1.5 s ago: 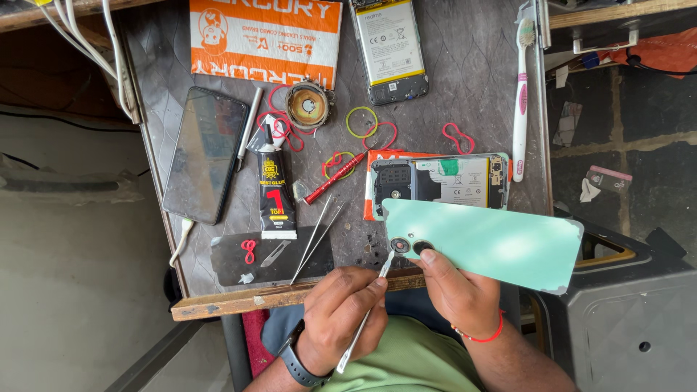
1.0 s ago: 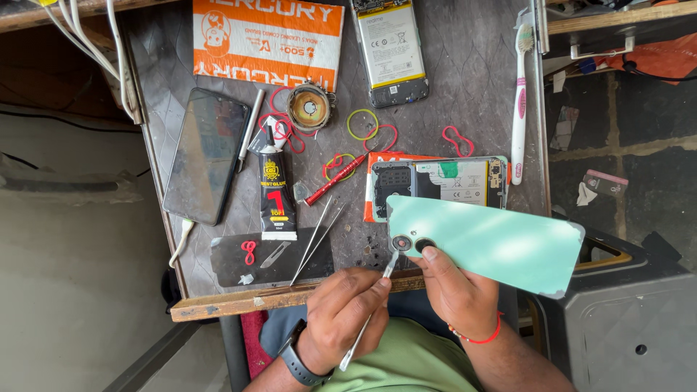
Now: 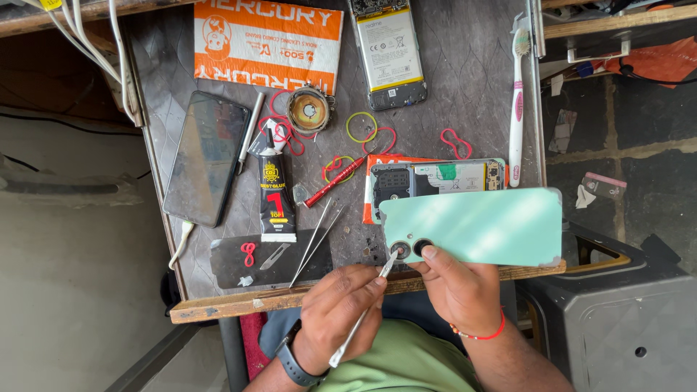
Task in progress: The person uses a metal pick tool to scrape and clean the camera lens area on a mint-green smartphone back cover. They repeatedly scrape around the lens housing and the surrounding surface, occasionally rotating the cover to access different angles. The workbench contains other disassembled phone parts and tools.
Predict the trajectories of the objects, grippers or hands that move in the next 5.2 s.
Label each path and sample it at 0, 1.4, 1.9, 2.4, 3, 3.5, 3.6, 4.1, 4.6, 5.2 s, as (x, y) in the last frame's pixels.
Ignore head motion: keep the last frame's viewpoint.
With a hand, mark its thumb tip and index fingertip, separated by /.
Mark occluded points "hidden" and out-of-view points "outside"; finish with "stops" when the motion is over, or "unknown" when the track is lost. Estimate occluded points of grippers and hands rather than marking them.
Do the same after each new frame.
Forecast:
mint-green phone back cover: (475, 228) (461, 222) (463, 220) (462, 219) (464, 229) (479, 235) (518, 266) (491, 291) (488, 283) (491, 275)
flat metal pick tool: (364, 309) (346, 310) (344, 313) (341, 310) (341, 310) (270, 290) (261, 276) (362, 287) (365, 294) (344, 298)
left hand: (377, 291)/(380, 278) (356, 302)/(371, 285) (358, 306)/(371, 290) (356, 302)/(368, 287) (359, 299)/(371, 284) (279, 274)/(283, 251) (262, 276)/(270, 243) (404, 281)/(379, 283) (396, 287)/(387, 293) (372, 278)/(372, 269)
right hand: (432, 252)/(424, 226) (424, 258)/(416, 247) (426, 257)/(419, 244) (427, 256)/(419, 244) (424, 254)/(412, 244) (442, 271)/(441, 229) (466, 313)/(474, 245) (431, 289)/(436, 255) (435, 287)/(429, 266) (442, 281)/(437, 253)

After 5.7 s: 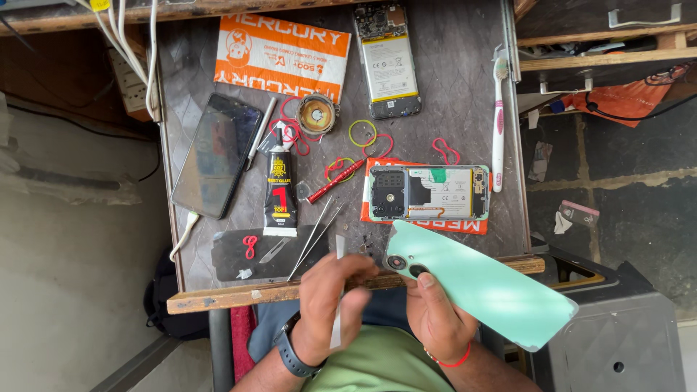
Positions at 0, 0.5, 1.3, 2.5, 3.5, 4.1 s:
mint-green phone back cover: (479, 283) (477, 278) (453, 294) (472, 278) (472, 282) (479, 261)
flat metal pick tool: (338, 292) (366, 306) (374, 308) (369, 300) (361, 308) (358, 303)
left hand: (373, 288)/(368, 260) (382, 293)/(385, 273) (386, 292)/(390, 269) (379, 284)/(388, 264) (379, 290)/(383, 271) (376, 286)/(382, 268)
right hand: (428, 278)/(420, 250) (431, 263)/(425, 231) (418, 265)/(408, 238) (423, 266)/(414, 243) (426, 263)/(421, 236) (431, 260)/(428, 229)

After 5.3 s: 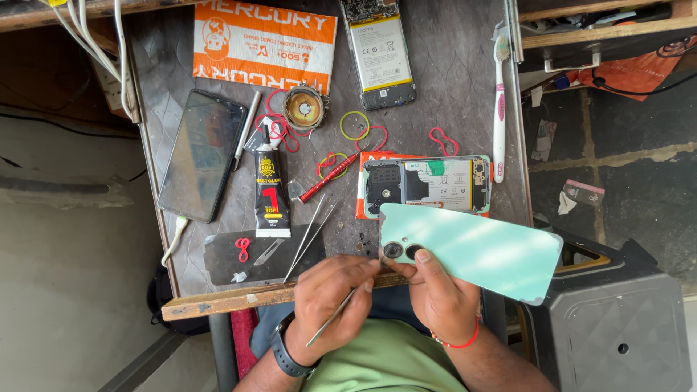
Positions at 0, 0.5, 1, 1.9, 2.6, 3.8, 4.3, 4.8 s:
mint-green phone back cover: (470, 252) (512, 317) (513, 308) (472, 258) (477, 268) (545, 234) (584, 239) (568, 243)
flat metal pick tool: (346, 301) (293, 302) (293, 297) (275, 251) (286, 258) (341, 220) stops
round silver craft knife: (246, 127) (246, 127) (246, 127) (246, 127) (246, 127) (246, 127) (246, 127) (236, 154)
left hand: (368, 277)/(373, 262) (307, 280)/(310, 253) (321, 311)/(299, 266) (303, 249)/(277, 227) (297, 243)/(294, 247) (292, 253)/(269, 240) (246, 219)/(233, 204) (236, 119)/(236, 118)
right hand: (425, 256)/(418, 229) (483, 328)/(463, 298) (434, 305)/(432, 273) (429, 276)/(424, 237) (425, 287)/(420, 246) (490, 238)/(498, 201) (526, 238)/(532, 209) (512, 244)/(515, 212)

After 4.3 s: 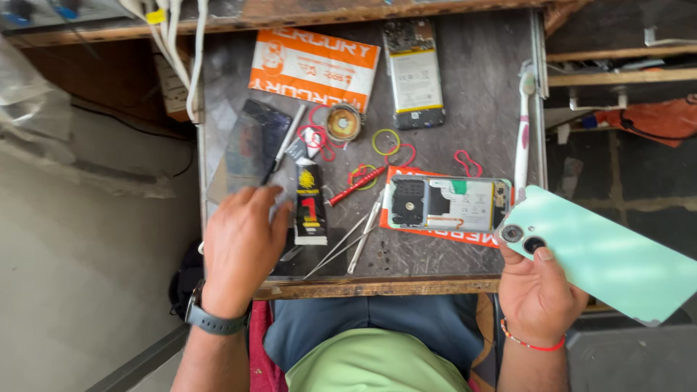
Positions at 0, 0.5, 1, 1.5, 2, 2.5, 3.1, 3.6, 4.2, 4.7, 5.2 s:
mint-green phone back cover: (599, 254) (583, 256) (574, 260) (530, 268) (530, 269) (519, 265) (516, 267) stops
round silver craft knife: (290, 134) (285, 149) (279, 171) (416, 266) (421, 260) stops
left hand: (289, 203)/(280, 187) (289, 121)/(290, 120) (267, 194)/(253, 212) (409, 272)/(411, 258) (415, 273)/(421, 249) (413, 272)/(423, 246) (407, 276)/(425, 252) (406, 273)/(420, 249) stops
right hand: (543, 251)/(550, 224) (530, 254)/(533, 224) (516, 257)/(522, 222) (477, 261)/(481, 230) (477, 266)/(478, 239) (473, 263)/(471, 235) (468, 262)/(466, 236) (464, 266)/(462, 239) (464, 264)/(461, 237) (463, 264)/(460, 240) (463, 261)/(462, 235)

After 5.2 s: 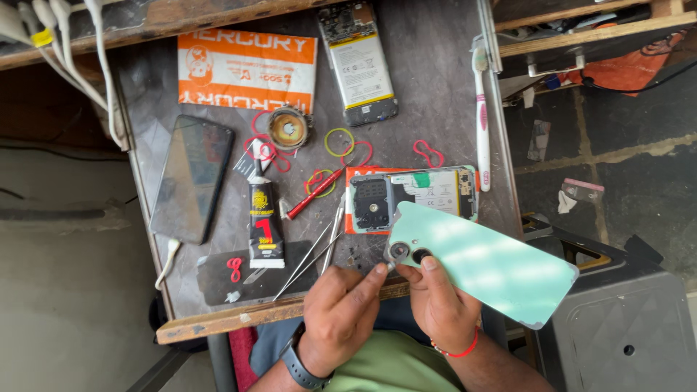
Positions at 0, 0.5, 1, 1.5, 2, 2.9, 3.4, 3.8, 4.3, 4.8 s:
mint-green phone back cover: (482, 262) (495, 261) (478, 254) (477, 242) (472, 262) (480, 272) (476, 261) (471, 270) (467, 273) (458, 265)
round silver craft knife: (389, 267) (393, 266) (390, 268) (388, 270) (385, 272) (378, 271) (373, 270) (373, 270) (374, 274) (367, 276)
left hand: (373, 284)/(381, 262) (380, 290)/(388, 267) (405, 250)/(412, 234) (402, 226)/(412, 213) (362, 284)/(375, 268) (360, 290)/(369, 270) (359, 289)/(365, 270) (359, 289)/(364, 269) (360, 294)/(367, 271) (347, 294)/(361, 275)
right hand: (433, 261)/(428, 234) (441, 262)/(443, 230) (445, 259)/(445, 222) (450, 252)/(459, 214) (435, 260)/(438, 229) (429, 267)/(426, 237) (430, 263)/(423, 237) (422, 269)/(421, 239) (418, 270)/(418, 237) (418, 270)/(409, 244)

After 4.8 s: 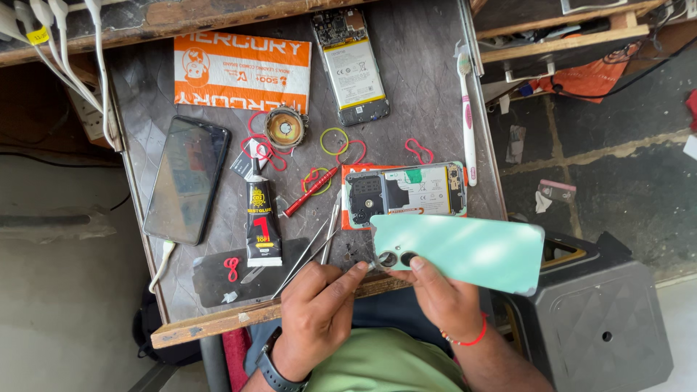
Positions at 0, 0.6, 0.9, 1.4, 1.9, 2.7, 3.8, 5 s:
mint-green phone back cover: (457, 252) (417, 217) (411, 218) (406, 223) (405, 223) (407, 224) (423, 212) (431, 215)
round silver craft knife: (370, 266) (381, 280) (384, 283) (390, 291) (385, 287) (391, 290) (375, 277) (379, 280)
left hand: (351, 285)/(365, 265) (357, 300)/(379, 278) (357, 301)/(380, 280) (358, 305)/(384, 285) (359, 306)/(383, 285) (359, 303)/(382, 283) (360, 299)/(369, 278) (359, 296)/(368, 276)
right hand: (418, 259)/(409, 234) (408, 258)/(402, 231) (407, 258)/(406, 215) (403, 261)/(401, 221) (402, 262)/(399, 216) (403, 262)/(401, 217) (403, 252)/(415, 214) (405, 251)/(420, 220)

